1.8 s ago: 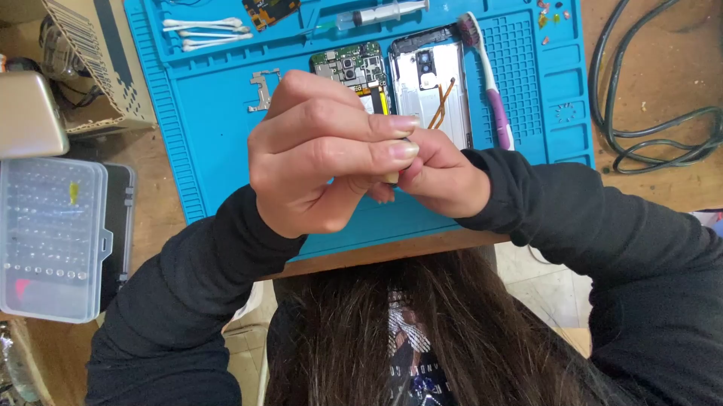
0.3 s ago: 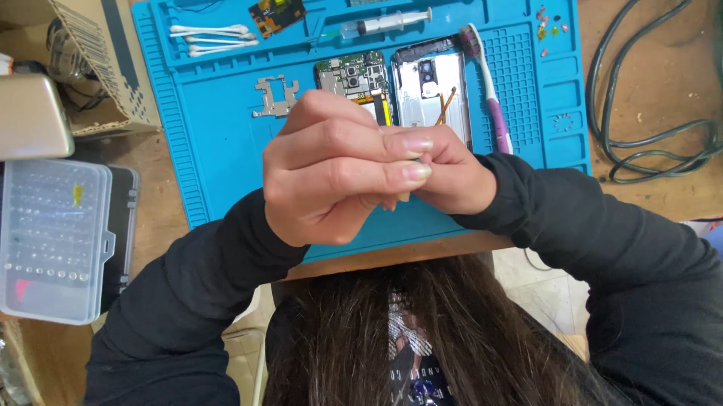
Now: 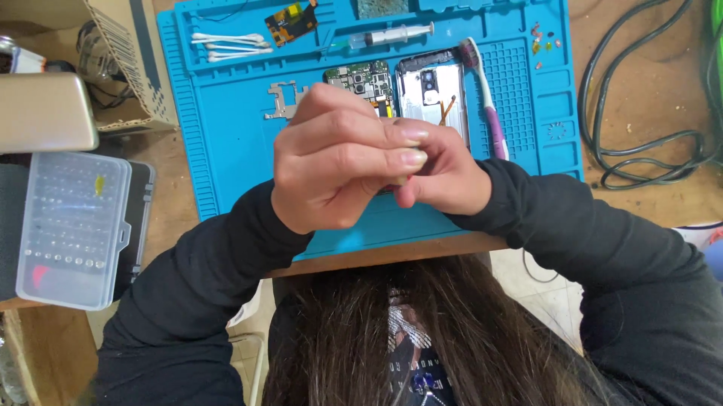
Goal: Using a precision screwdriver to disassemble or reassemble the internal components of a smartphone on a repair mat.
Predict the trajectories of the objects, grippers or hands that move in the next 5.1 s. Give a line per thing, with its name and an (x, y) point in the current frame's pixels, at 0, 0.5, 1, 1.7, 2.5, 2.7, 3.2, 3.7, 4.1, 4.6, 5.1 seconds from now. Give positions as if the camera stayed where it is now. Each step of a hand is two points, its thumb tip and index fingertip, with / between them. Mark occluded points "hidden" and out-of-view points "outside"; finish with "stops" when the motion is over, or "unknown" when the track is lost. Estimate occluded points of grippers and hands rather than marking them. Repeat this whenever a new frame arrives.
red and black precision screwdriver: (398, 183) (392, 165) (389, 167) (400, 173) (397, 162) (400, 171) (398, 171) (403, 183) (405, 175) (407, 167) (406, 169)
left hand: (396, 170)/(415, 159) (392, 169)/(406, 147) (394, 202)/(400, 154) (411, 188)/(408, 161) (399, 227)/(408, 133) (403, 231)/(416, 146) (391, 234)/(413, 146) (396, 238)/(428, 164) (388, 214)/(430, 147) (402, 177)/(425, 132) (397, 170)/(416, 135)
right hand: (401, 197)/(387, 163) (405, 158)/(378, 164) (381, 185)/(378, 141) (396, 185)/(403, 171) (412, 166)/(401, 107) (403, 186)/(403, 149) (403, 186)/(403, 144) (394, 206)/(399, 145) (417, 177)/(401, 142) (390, 189)/(410, 140) (392, 216)/(392, 142)

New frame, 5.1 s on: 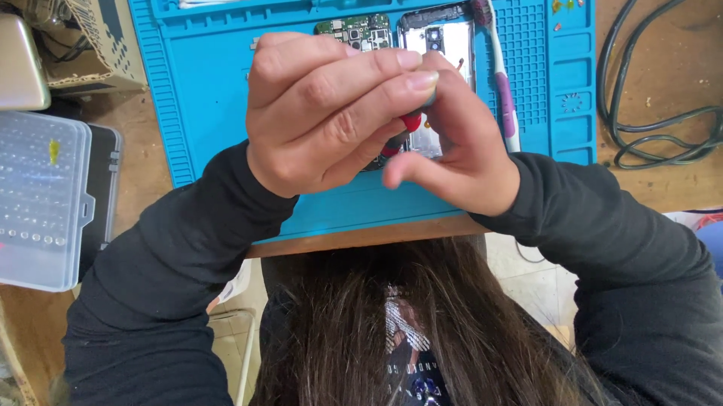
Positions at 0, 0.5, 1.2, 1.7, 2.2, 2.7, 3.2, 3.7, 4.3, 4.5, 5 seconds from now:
red and black precision screwdriver: (409, 122) (409, 109) (404, 88) (403, 87) (437, 64) (580, 3) outside outside outside outside outside
left hand: (399, 119)/(423, 75) (398, 117)/(418, 62) (395, 114)/(401, 35) (392, 112)/(401, 30) (396, 78)/(403, 19) (455, 111)/(454, 91) (485, 140)/(491, 116) (598, 145)/(599, 93) (593, 135)/(576, 98) (589, 129)/(571, 97) (584, 132)/(563, 110)
right hand: (390, 178)/(393, 93) (382, 151)/(397, 128) (383, 141)/(378, 87) (383, 137)/(378, 101) (407, 117)/(400, 88) (586, 14)/outside (669, 21)/(641, 6) (652, 9)/(638, 12) (630, 11)/(628, 10) (630, 15)/(625, 14) (621, 26)/(615, 22)

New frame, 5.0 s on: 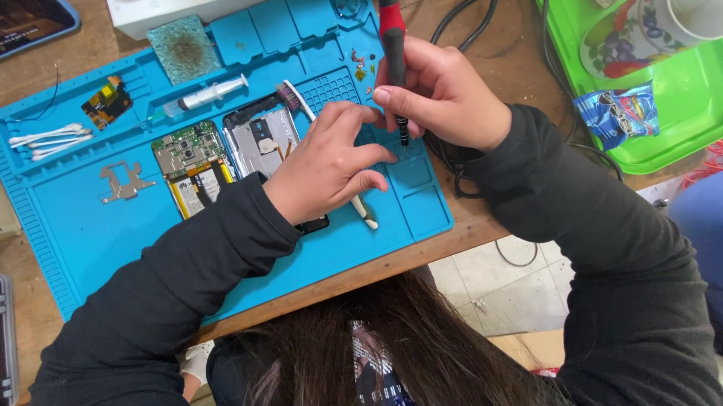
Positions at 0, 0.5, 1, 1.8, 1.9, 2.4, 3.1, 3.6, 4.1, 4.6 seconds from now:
red and black precision screwdriver: (394, 47) (403, 41) (394, 84) (220, 190) (230, 194) (179, 182) (187, 184) (186, 181) (185, 211) (196, 253)
left hand: (386, 188)/(390, 161) (383, 187)/(385, 156) (210, 188)/(285, 113) (188, 137)/(197, 132) (152, 156)/(173, 137) (171, 201)/(110, 163) (159, 204)/(121, 161) (170, 195)/(121, 159) (156, 240)/(178, 188) (201, 279)/(181, 268)
right hand: (378, 96)/(383, 90) (382, 85)/(387, 77) (365, 110)/(365, 102) (209, 225)/(217, 213) (223, 233)/(229, 215) (204, 224)/(198, 194) (217, 226)/(231, 193) (217, 225)/(223, 190) (216, 245)/(228, 226) (189, 309)/(185, 248)

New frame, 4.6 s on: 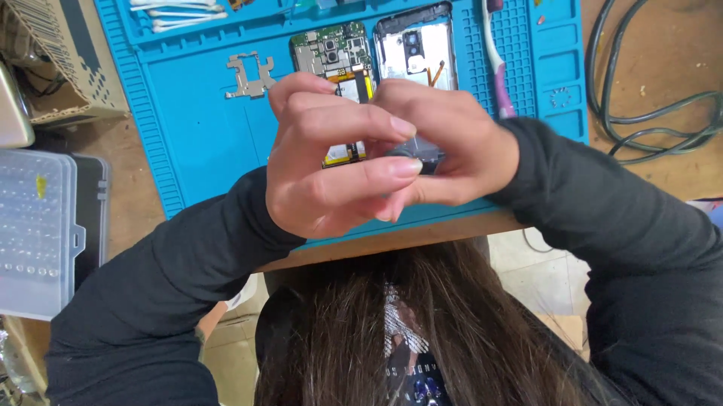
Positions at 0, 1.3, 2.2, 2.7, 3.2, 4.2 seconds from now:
red and black precision screwdriver: (411, 158) (426, 152) (409, 132) (401, 121) (397, 139) (424, 134)
left hand: (410, 186)/(409, 169) (382, 206)/(425, 149) (369, 190)/(417, 134) (410, 182)/(421, 144) (375, 183)/(379, 147) (428, 138)/(429, 102)
right hand: (385, 216)/(387, 152) (415, 151)/(400, 152) (423, 172)/(384, 131) (405, 142)/(397, 120) (407, 150)/(399, 120) (426, 149)/(432, 106)

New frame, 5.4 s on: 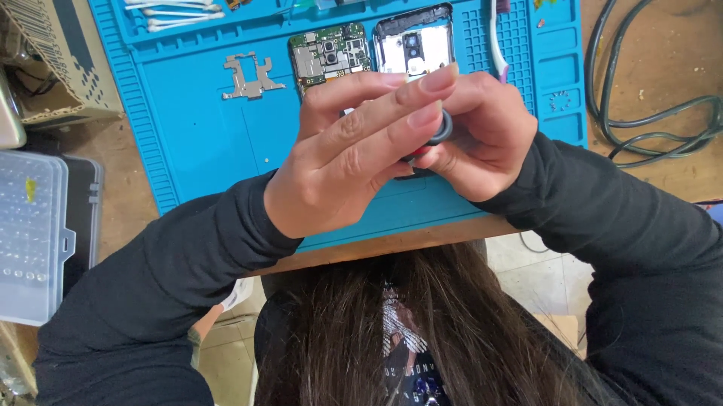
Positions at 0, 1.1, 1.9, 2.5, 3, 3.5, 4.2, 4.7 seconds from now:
red and black precision screwdriver: (428, 139) (434, 139) (437, 184) (419, 178) (422, 172) (412, 171) hidden hidden
left hand: (414, 157)/(430, 114) (420, 154)/(435, 119) (389, 174)/(433, 161) (393, 165)/(429, 154) (392, 157)/(430, 146) (393, 183)/(434, 141) (395, 188)/(431, 156) (409, 168)/(414, 154)
right hand: (429, 158)/(428, 110) (434, 160)/(433, 117) (420, 177)/(406, 168) (432, 187)/(415, 148) (425, 161)/(392, 181) (426, 177)/(426, 105) (409, 217)/(410, 141) (395, 166)/(396, 146)

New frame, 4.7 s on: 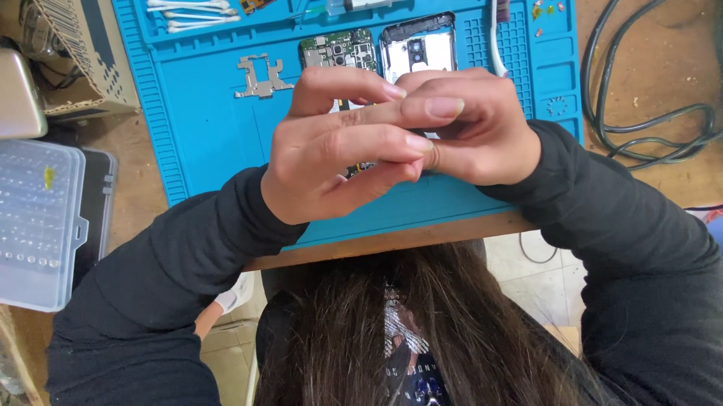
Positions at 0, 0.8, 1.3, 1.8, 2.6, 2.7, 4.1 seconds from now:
red and black precision screwdriver: hidden (410, 147) (402, 152) (406, 146) (400, 135) (400, 126) (393, 135)
left hand: (413, 158)/(417, 144) (400, 176)/(417, 131) (396, 189)/(419, 136) (392, 191)/(422, 131) (394, 186)/(417, 113) (392, 179)/(414, 102) (387, 149)/(404, 114)
right hand: (399, 158)/(400, 140) (406, 159)/(394, 154) (427, 164)/(383, 139) (422, 156)/(393, 113) (406, 145)/(396, 111) (410, 131)/(394, 92) (402, 132)/(390, 109)

